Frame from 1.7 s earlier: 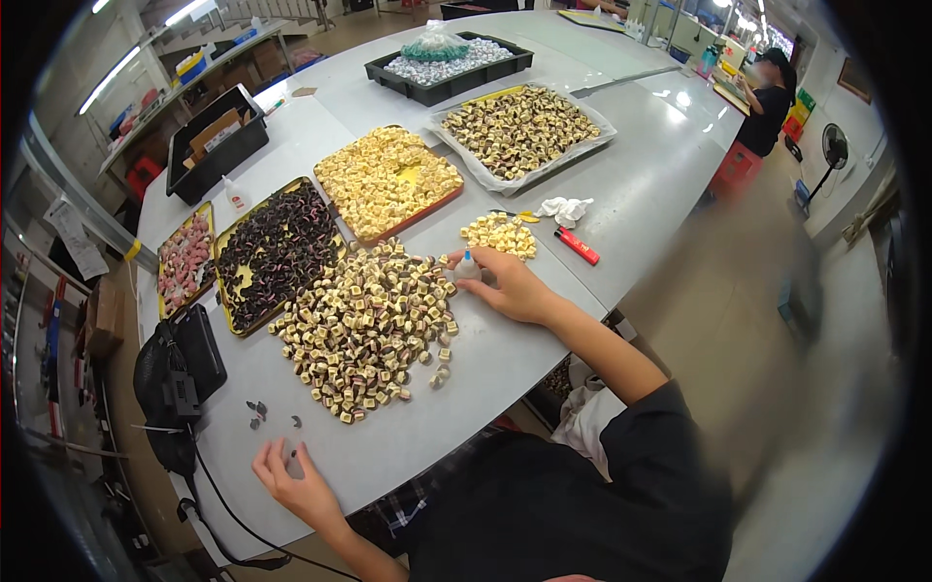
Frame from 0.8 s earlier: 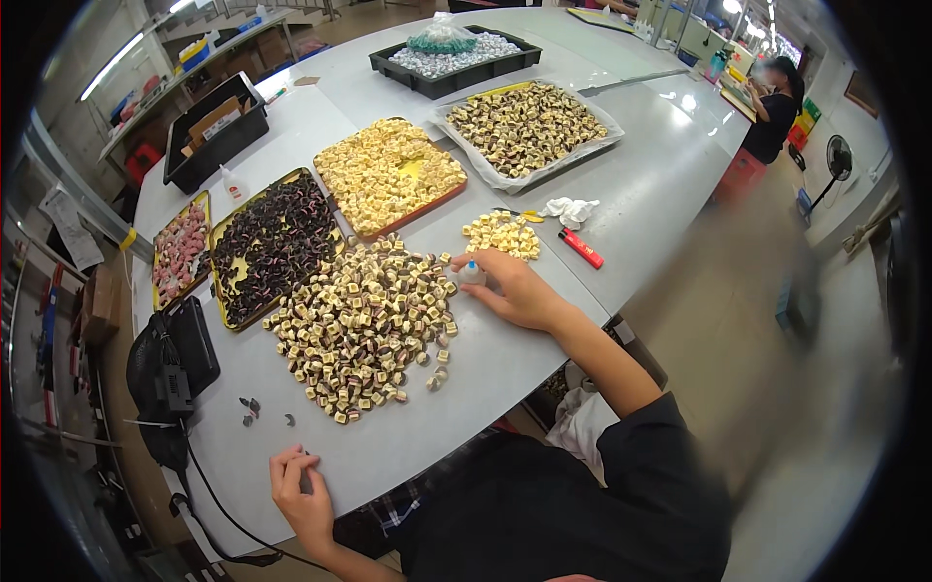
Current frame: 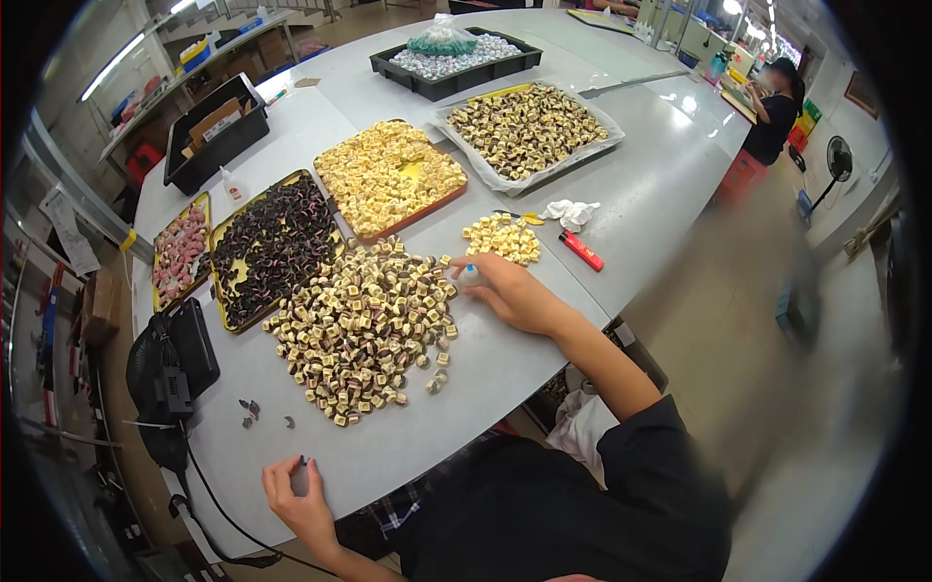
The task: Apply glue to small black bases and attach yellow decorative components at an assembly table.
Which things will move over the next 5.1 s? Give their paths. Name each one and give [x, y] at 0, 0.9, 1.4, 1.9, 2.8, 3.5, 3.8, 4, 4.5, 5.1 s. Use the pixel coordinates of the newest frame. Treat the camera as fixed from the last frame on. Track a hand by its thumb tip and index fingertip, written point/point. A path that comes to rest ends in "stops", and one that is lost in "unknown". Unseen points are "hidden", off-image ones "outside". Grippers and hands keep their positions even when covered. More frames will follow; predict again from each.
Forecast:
glue bottle with blue nozzle: [469, 278] [486, 261] [479, 267] [472, 264] [393, 353] [396, 359] [397, 356] stops
small black curved base: [303, 461] [329, 418] [322, 428] [336, 440] [401, 432] stops
left hand: [306, 468]/[296, 464] [319, 445]/[305, 437] [329, 433]/[322, 427] [332, 441]/[332, 423] [414, 438]/[395, 420] [422, 441]/[400, 423] [421, 439]/[401, 424] [425, 442]/[403, 422] [420, 439]/[400, 421] [415, 438]/[396, 419]
right hand: [472, 289]/[459, 265] [490, 268]/[479, 243] [486, 275]/[475, 249] [478, 260]/[467, 248] [396, 335]/[386, 341] [396, 350]/[391, 351] [399, 348]/[393, 346] [401, 353]/[396, 344] [400, 356]/[396, 343] [403, 347]/[398, 336]

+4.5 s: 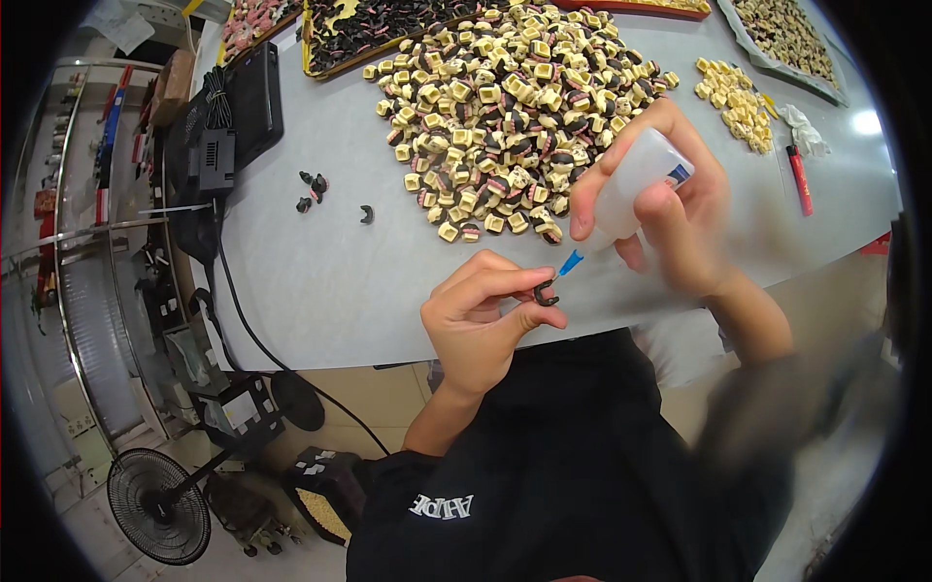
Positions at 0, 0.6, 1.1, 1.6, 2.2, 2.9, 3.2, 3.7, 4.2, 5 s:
glue bottle with blue nozzle: [635, 188] [642, 180] [761, 135] [734, 189] stops
small black curved base: [543, 294] [540, 291] [527, 281] [526, 280] [468, 276] [518, 296] [533, 299] [553, 307] [607, 276] [610, 267]
small yellow decorative piece: hidden hidden hidden hidden [776, 132] [582, 286] [551, 293] [563, 313] [615, 272] [618, 263]
left hand: [558, 306]/[543, 269] [552, 301]/[540, 265] [539, 289]/[528, 258] [541, 293]/[529, 257] [477, 304]/[484, 251] [540, 325]/[521, 276] [556, 324]/[534, 282] [572, 327]/[547, 276] [372, 264]/[420, 221] [430, 262]/[449, 231]
right hand: [633, 185]/[616, 155] [653, 175]/[625, 147] [746, 147]/[769, 116] [761, 164]/[773, 149] [769, 144]/[776, 134] [587, 295]/[584, 235] [561, 300]/[558, 258] [572, 319]/[545, 279] [628, 283]/[590, 258] [620, 274]/[604, 244]

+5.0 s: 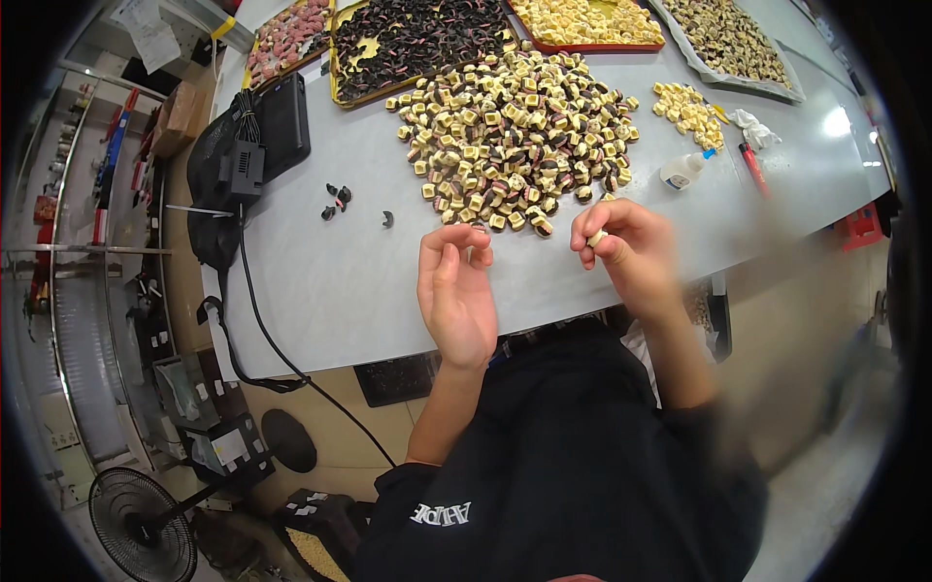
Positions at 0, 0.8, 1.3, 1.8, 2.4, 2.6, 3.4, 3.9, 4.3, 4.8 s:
glue bottle with blue nozzle: [681, 172] [681, 172] [681, 172] [696, 177] [660, 167] [643, 164] [611, 216] [617, 210] [613, 218] [602, 227]
small black curved base: [387, 220] [387, 220] [409, 220] [431, 220] [482, 249] [493, 256] [521, 294] [490, 268] [511, 290] [523, 298]
left hand: [447, 250]/[462, 226] [442, 238]/[443, 217] [414, 259]/[416, 236] [451, 251]/[442, 231] [480, 258]/[486, 238] [498, 265]/[493, 239] [536, 310]/[521, 282] [496, 284]/[485, 257] [528, 310]/[499, 254] [543, 325]/[516, 260]
right hand: [601, 242]/[586, 227] [661, 120]/[658, 86] [737, 173]/[738, 154] [698, 180]/[708, 158] [685, 180]/[683, 160] [661, 187]/[649, 166] [651, 195]/[613, 189] [654, 188]/[619, 185] [657, 206]/[611, 196] [642, 223]/[602, 211]

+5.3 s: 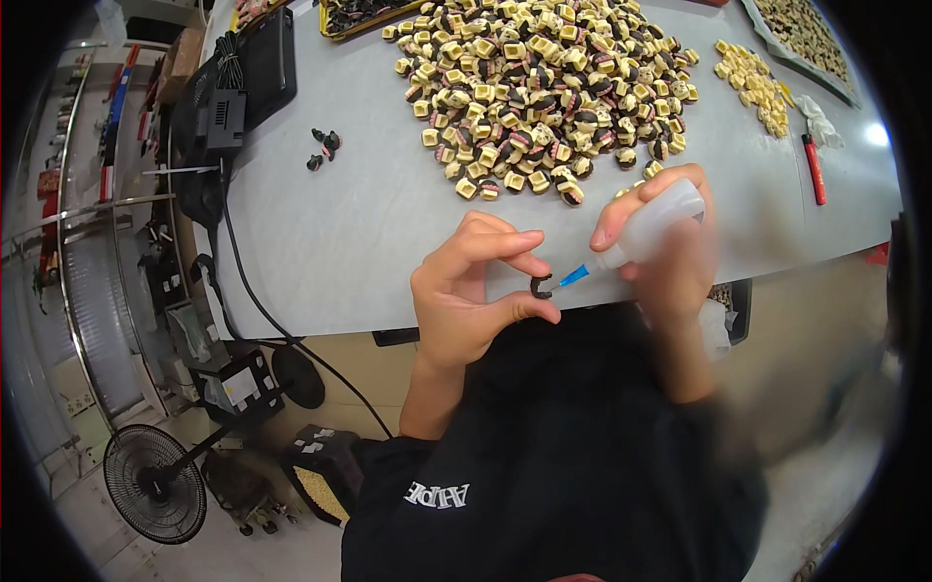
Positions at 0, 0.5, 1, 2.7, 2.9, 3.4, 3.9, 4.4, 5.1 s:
glue bottle with blue nozzle: [652, 224] [657, 223] [656, 222] [738, 180] stops
small black curved base: [540, 287] [537, 288] hidden [510, 273] [512, 272] [530, 283] [534, 292] [552, 301] [554, 304]
small yellow decorative piece: hidden hidden hidden hidden [765, 127] [675, 275] [557, 293] [562, 302] [563, 301]
right hand: [698, 224]/[649, 191] [704, 220]/[649, 187] [700, 223]/[654, 192] [780, 149]/[790, 132] [765, 138]/[771, 126] [689, 276]/[699, 246] [563, 300]/[561, 270] [565, 310]/[560, 266] [565, 303]/[593, 237]

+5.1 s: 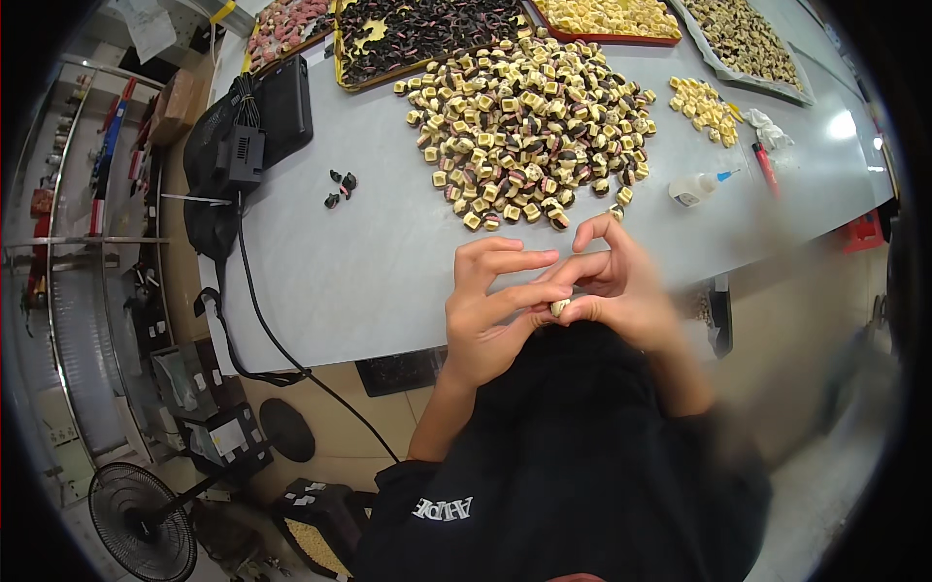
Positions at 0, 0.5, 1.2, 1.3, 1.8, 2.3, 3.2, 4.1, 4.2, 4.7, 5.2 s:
glue bottle with blue nozzle: [692, 188] [692, 188] [692, 188] [692, 188] [692, 188] [703, 194] [706, 212] [641, 225] stops
small black curved base: [553, 310] [569, 204] hidden hidden hidden hidden hidden hidden hidden hidden hidden
small yellow decorative piece: [561, 307] [575, 199] hidden hidden hidden hidden hidden hidden hidden hidden hidden
small black curved base: [332, 201] [332, 201] [341, 204] [343, 205] [341, 218] [470, 247] [497, 265] [547, 291] stops
left hand: [564, 313]/[564, 284] [543, 273]/[528, 240] [346, 213]/[341, 197] [347, 214]/[342, 199] [340, 227]/[335, 227] [408, 241]/[393, 227] [510, 278]/[496, 252] [556, 310]/[546, 282] [556, 311]/[545, 283] [567, 314]/[542, 287] [570, 320]/[541, 288]
right hand: [563, 308]/[580, 251] [568, 219]/[592, 178] [736, 203]/[748, 187] [733, 200]/[745, 184] [717, 198]/[734, 177] [687, 194]/[699, 176] [698, 216]/[703, 188] [673, 222]/[636, 210] stops

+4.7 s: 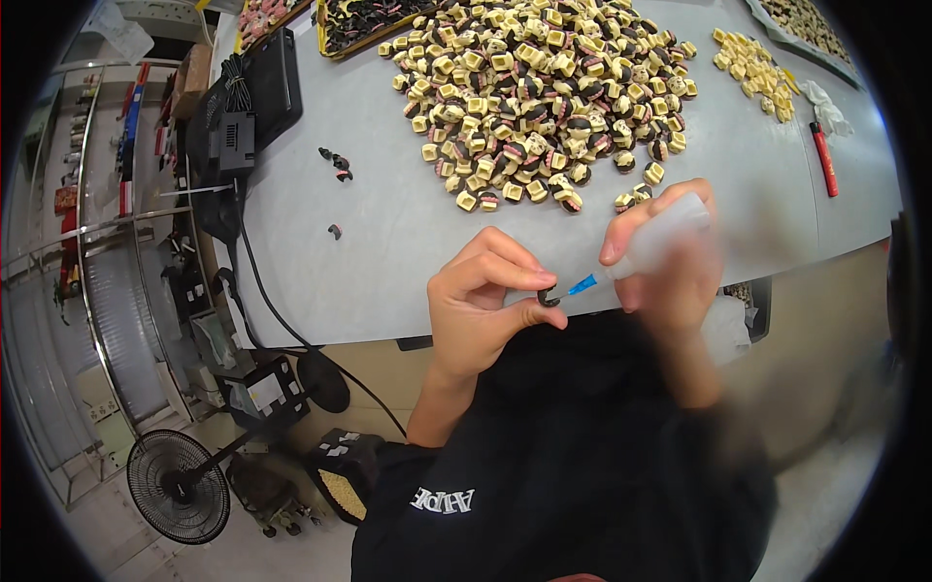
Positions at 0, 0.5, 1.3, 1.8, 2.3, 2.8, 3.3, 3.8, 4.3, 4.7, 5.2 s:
glue bottle with blue nozzle: [658, 237] [663, 235] [670, 228] [760, 176] [738, 157] stops
small black curved base: [548, 297] [547, 296] [546, 294] [523, 291] [522, 291] [510, 295] [536, 296] [549, 302] [568, 267] [567, 267] [557, 285]
small yellow decorative piece: hidden hidden hidden hidden [771, 102] [791, 125] [555, 289] [563, 300] [575, 272] [573, 274] [566, 286]
left hand: [569, 319]/[542, 286] [572, 326]/[541, 287] [568, 321]/[539, 286] [544, 315]/[517, 281] [541, 309]/[514, 278] [530, 306]/[503, 277] [554, 315]/[535, 279] [564, 316]/[555, 279] [575, 291]/[556, 235] [569, 285]/[554, 230] [551, 282]/[549, 269]
right hand: [699, 233]/[659, 209] [704, 235]/[665, 210] [714, 228]/[674, 206] [750, 179]/[780, 156] [775, 123]/[780, 119] [785, 145]/[795, 143] [571, 301]/[571, 273] [572, 310]/[564, 280] [580, 283]/[558, 238] [573, 294]/[567, 241] [568, 309]/[563, 264]

